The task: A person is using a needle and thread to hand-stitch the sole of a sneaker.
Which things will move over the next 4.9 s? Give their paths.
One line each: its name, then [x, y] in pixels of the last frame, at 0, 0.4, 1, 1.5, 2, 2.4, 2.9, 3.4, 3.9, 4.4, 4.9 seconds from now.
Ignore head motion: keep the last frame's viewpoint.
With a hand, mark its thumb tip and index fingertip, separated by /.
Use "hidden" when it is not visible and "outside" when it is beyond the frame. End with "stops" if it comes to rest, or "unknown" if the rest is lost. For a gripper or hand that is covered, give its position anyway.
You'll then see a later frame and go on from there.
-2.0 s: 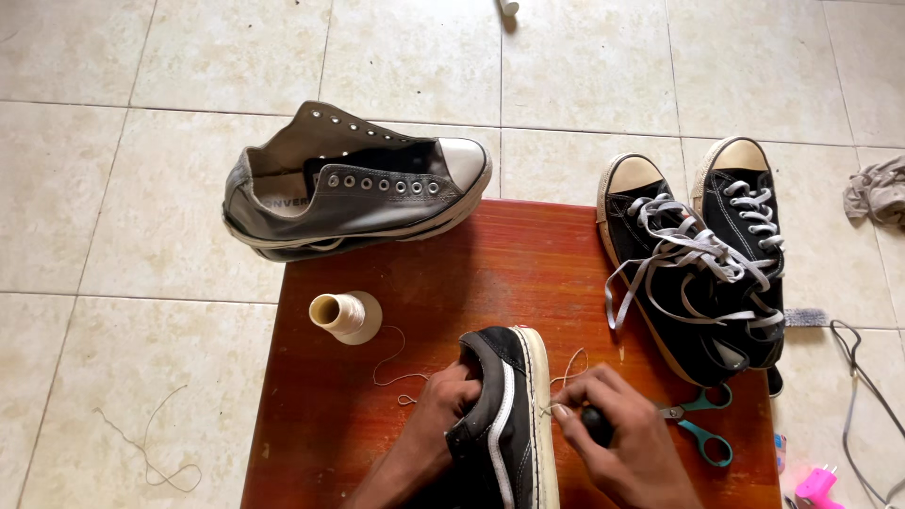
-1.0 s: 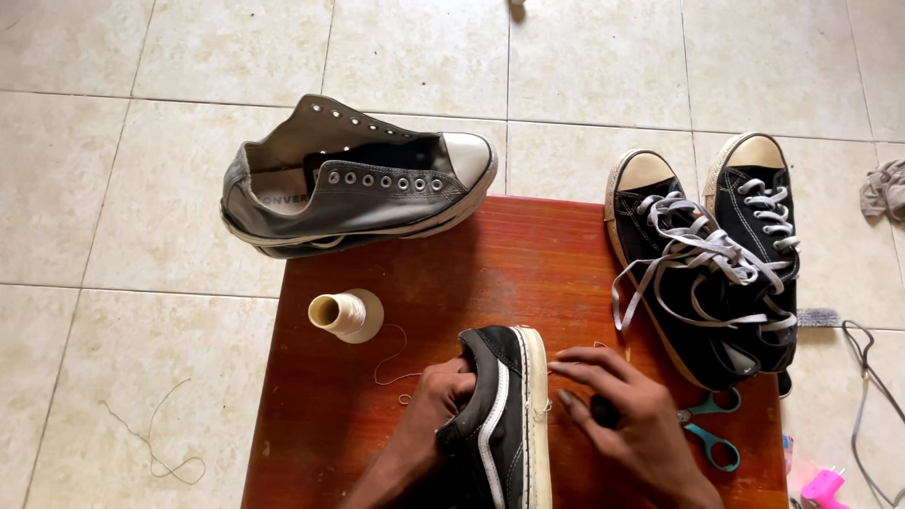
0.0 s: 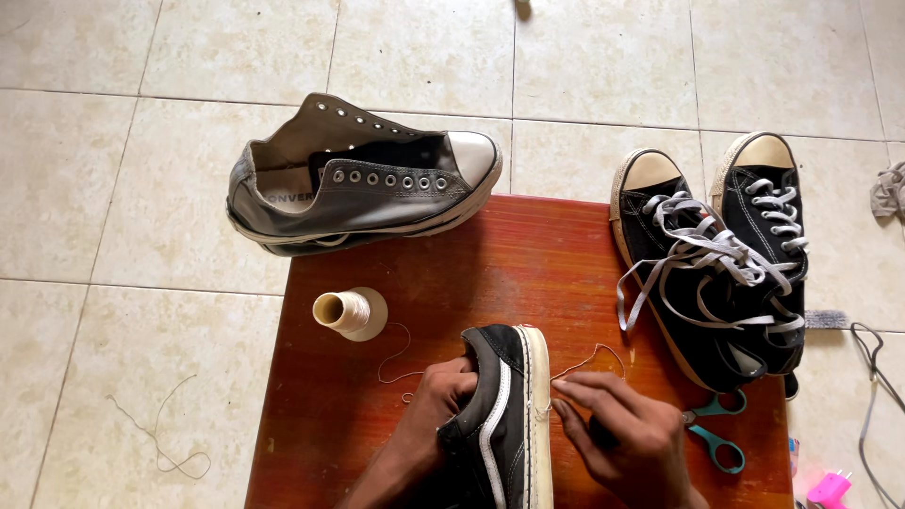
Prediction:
black sneaker with white side stripe: [501, 420] [501, 422] [499, 425] [498, 423] [500, 424] [499, 420] [499, 434] [499, 434] [512, 442] [497, 423] [501, 421]
black-handled stitching awl: [602, 430] [596, 427] [604, 430] [624, 428] [669, 422] [662, 439] [660, 449] [657, 452] [654, 461] [670, 436] [671, 419]
cream stitching thread: [571, 370] [571, 372] [569, 373] [569, 424] [570, 425] [569, 418] [569, 413] [559, 412] [564, 417] [566, 405] [570, 398]
left hand: [494, 414]/[467, 419] [495, 414]/[476, 423] [497, 414]/[473, 424] [491, 413]/[468, 419] [491, 413]/[469, 420] [450, 371]/[433, 382] [439, 370]/[412, 386] [439, 382]/[406, 373] [506, 409]/[484, 412] [485, 401]/[457, 404] [493, 398]/[467, 400]
right hand: [554, 403]/[556, 389] [557, 407]/[562, 402] [563, 415]/[552, 396] [612, 453]/[605, 445] [640, 416]/[612, 426] [605, 420]/[587, 426] [589, 431]/[571, 436] [590, 428]/[568, 428] [583, 438]/[563, 435] [612, 414]/[590, 413] [618, 394]/[597, 396]

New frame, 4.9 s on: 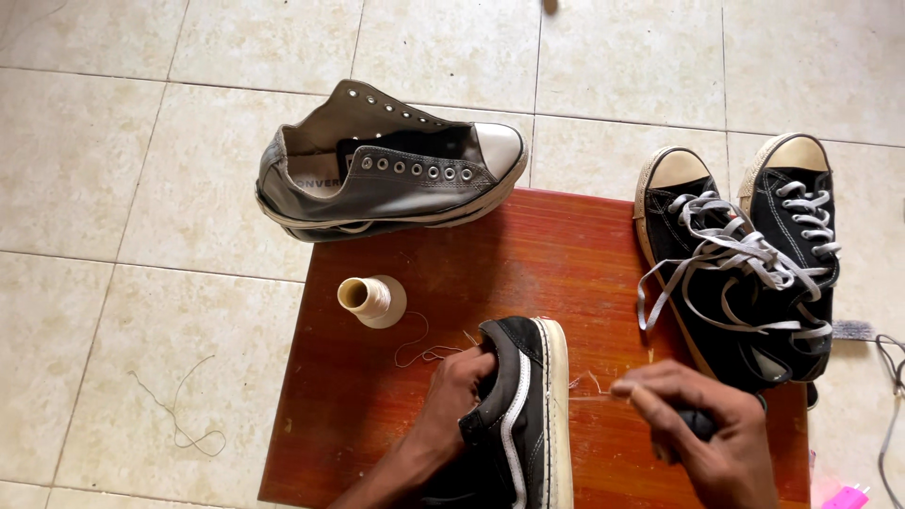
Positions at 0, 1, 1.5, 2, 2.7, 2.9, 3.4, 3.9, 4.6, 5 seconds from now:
black sneaker with white side stripe: [519, 416] [522, 406] [522, 407] [522, 408] [520, 410] [522, 409] [515, 388] [517, 399] [561, 439] [556, 423]
black-handled stitching awl: [692, 421] [625, 427] [632, 429] [623, 422] [620, 423] [612, 415] [608, 411] [603, 407] [622, 418] [617, 422]
cream stitching thread: [587, 396] [590, 368] [590, 368] [590, 368] [588, 368] [582, 367] [440, 353] [415, 358] [476, 483] [525, 400]
left hand: [508, 392]/[481, 394] [519, 411]/[522, 406] [518, 411]/[525, 397] [516, 410]/[521, 403] [517, 410]/[525, 396] [526, 417]/[521, 410] [531, 398]/[530, 386] [516, 396]/[507, 378] [466, 497]/[467, 492] [526, 408]/[526, 394]
right hand: [637, 394]/[616, 396] [585, 426]/[572, 404] [602, 426]/[567, 388] [585, 424]/[589, 409] [582, 418]/[603, 423] [587, 410]/[599, 413] [572, 407]/[578, 404] [572, 415]/[591, 414] [590, 417]/[595, 415] [591, 417]/[597, 414]

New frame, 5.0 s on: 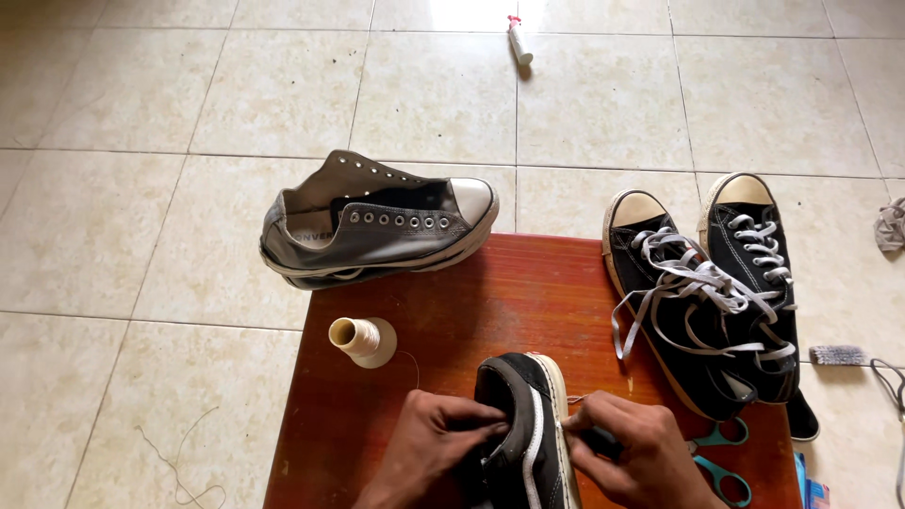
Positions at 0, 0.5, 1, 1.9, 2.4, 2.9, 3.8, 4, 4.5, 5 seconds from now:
black sneaker with white side stripe: [526, 434] [522, 432] [523, 430] [528, 442] [512, 442] [517, 443] [510, 442] [506, 442] stops
black-handled stitching awl: [597, 443] [589, 443] [570, 434] [665, 433] [636, 449] [614, 429] [650, 434] [614, 441] [650, 431] [587, 441]
cream stitching thread: [509, 424] [568, 404] [413, 398] [585, 424] [569, 401] [563, 424] [565, 401] [558, 395] [576, 420] [560, 400]
left hand: [510, 431]/[510, 419] [521, 439]/[511, 446] [511, 445]/[504, 431] [499, 434]/[490, 430] [501, 423]/[485, 433] [505, 426]/[490, 433] [499, 438]/[473, 444] [493, 436]/[464, 439] stops
right hand: [572, 438]/[577, 436] [567, 436]/[577, 440] [571, 425]/[579, 425] [612, 433]/[667, 429] [581, 446]/[607, 445] [586, 426]/[580, 437] [634, 434]/[603, 377] [569, 419]/[575, 365] [603, 418]/[621, 424] [555, 423]/[549, 410]

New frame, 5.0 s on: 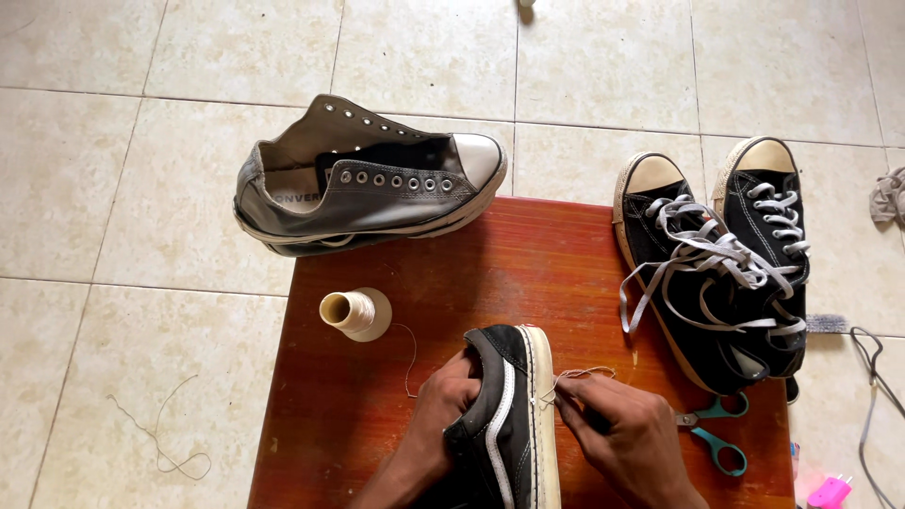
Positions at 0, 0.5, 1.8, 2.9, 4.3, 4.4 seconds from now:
black-handled stitching awl: [594, 420] [725, 435] [599, 429] [644, 420] [642, 434] [642, 436]
cream stitching thread: [566, 378] [599, 404] [550, 393] [564, 408] [570, 387] [575, 389]
left hand: [493, 414]/[462, 417] [491, 408]/[464, 417] [495, 415]/[468, 426] [473, 391]/[454, 410] [467, 421]/[480, 378] [493, 419]/[506, 370]
right hand: [560, 400]/[554, 388] [716, 398]/[714, 416] [550, 402]/[551, 388] [610, 402]/[608, 423] [592, 411]/[575, 418] [590, 415]/[575, 421]

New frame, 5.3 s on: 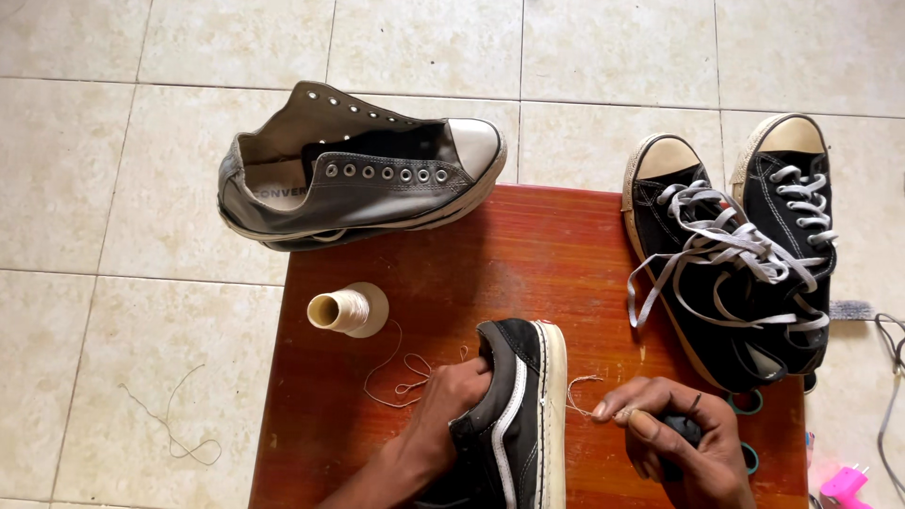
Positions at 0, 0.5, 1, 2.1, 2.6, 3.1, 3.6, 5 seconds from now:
black sneaker with white side stripe: [512, 417] [517, 419] [501, 441] [493, 445] [492, 445] [496, 445] [509, 421] [517, 449]
black-handled stitching awl: [677, 436] [676, 423] [600, 489] [601, 471] [603, 472] [601, 463] [575, 439] [600, 445]
cream stitching thread: [577, 402] [583, 403] [579, 396] [563, 407] [560, 411] [561, 410] [434, 389] [375, 401]
left hand: [501, 403]/[485, 405] [512, 405]/[487, 403] [536, 467]/[547, 448] [512, 449]/[519, 424] [511, 452]/[514, 428] [510, 449]/[502, 439] [533, 452]/[533, 419] outside
right hand: [641, 417]/[621, 425] [637, 399]/[626, 413] [542, 497]/[536, 432] [568, 461]/[549, 440] [568, 457]/[552, 443] [565, 455]/[572, 452] [573, 446]/[575, 430] [573, 443]/[579, 442]

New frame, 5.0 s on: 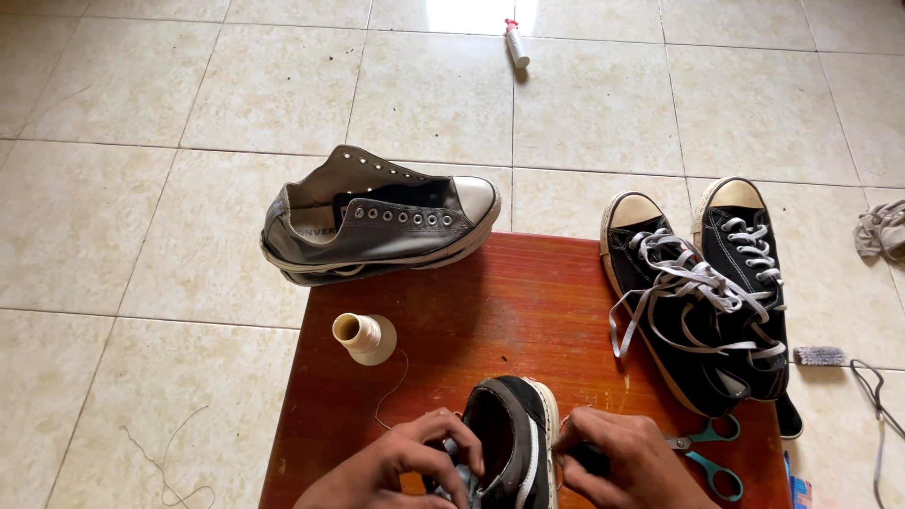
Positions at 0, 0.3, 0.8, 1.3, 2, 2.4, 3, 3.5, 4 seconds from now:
black sneaker with white side stripe: [512, 445] [506, 443] [504, 444] [505, 444] [497, 449] [496, 451] [483, 455] stops
black-handled stitching awl: [588, 460] [579, 457] [573, 455] [569, 459] [592, 451] [632, 444] [582, 472] [582, 475] [592, 453]
cream stitching thread: [389, 403] [484, 462] [387, 411] [387, 412] [555, 440] [560, 442] [548, 443] stops
left hand: outside [456, 461]/[453, 461] [495, 442]/[471, 455] [498, 464]/[492, 450] [490, 453]/[496, 446] [479, 443]/[474, 447] [480, 449]/[471, 450] [480, 449]/[461, 452] [477, 447]/[463, 450]
right hand: [564, 459]/[569, 457] [556, 456]/[563, 453] [546, 458]/[555, 452] [549, 448]/[563, 451] [534, 446]/[609, 444] [588, 447]/[640, 442] [528, 478]/[567, 478] [534, 493]/[567, 483] [540, 439]/[549, 395]

